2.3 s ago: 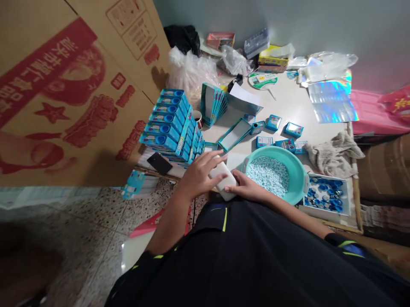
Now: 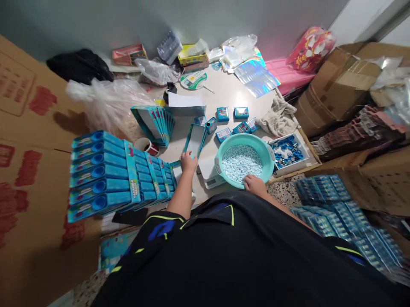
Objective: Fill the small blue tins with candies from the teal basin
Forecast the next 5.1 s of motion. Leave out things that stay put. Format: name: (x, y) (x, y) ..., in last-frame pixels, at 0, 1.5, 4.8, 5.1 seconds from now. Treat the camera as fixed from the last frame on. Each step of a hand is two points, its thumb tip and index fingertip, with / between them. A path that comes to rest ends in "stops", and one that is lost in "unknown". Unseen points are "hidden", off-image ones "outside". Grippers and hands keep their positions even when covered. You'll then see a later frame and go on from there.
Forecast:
left hand: (196, 156)/(193, 152) (197, 171)/(194, 167) unknown
right hand: (246, 183)/(243, 182) (238, 174)/(236, 174) unknown

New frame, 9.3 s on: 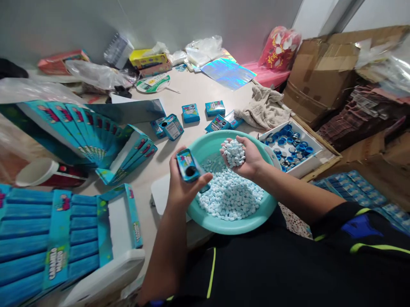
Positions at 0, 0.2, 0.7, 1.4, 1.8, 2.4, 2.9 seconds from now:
small blue tin: (189, 167) (207, 172) (213, 173) (215, 175) (218, 176) (219, 176) (213, 176)
left hand: (211, 173)/(188, 151) (225, 179)/(195, 159) (219, 180)/(213, 170) (222, 181)/(221, 165) (223, 181)/(226, 172) (223, 182)/(220, 166) (220, 181)/(220, 171)
right hand: (234, 138)/(229, 138) (234, 136)/(228, 136) (231, 135)/(225, 136) (237, 135)/(234, 142) (236, 135)/(233, 142) (232, 134)/(231, 147) (225, 139)/(226, 150)

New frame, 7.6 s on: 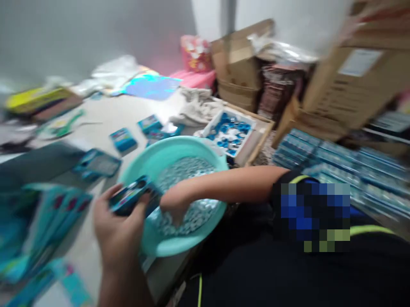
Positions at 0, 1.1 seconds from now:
small blue tin: (136, 198) (152, 204)
left hand: (148, 194)/(121, 186) (164, 204)/(158, 196)
right hand: (176, 227)/(173, 219) (126, 170)/(145, 165)

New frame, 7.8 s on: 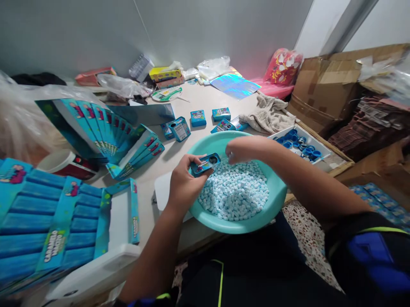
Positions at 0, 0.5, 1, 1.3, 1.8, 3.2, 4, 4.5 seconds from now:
small blue tin: (206, 165) (209, 168) (187, 159) (149, 177) (164, 183) (167, 182) (141, 185) (140, 193)
left hand: (212, 170)/(200, 165) (216, 172)/(204, 167) (194, 161)/(170, 156) (155, 178)/(128, 166) (171, 186)/(149, 165) (174, 184)/(159, 172) (150, 183)/(128, 187) (149, 190)/(127, 191)
right hand: (232, 164)/(234, 165) (204, 136)/(208, 138) (219, 171)/(221, 169) (218, 179)/(219, 166) (221, 177)/(220, 166) (228, 179)/(224, 171) stops

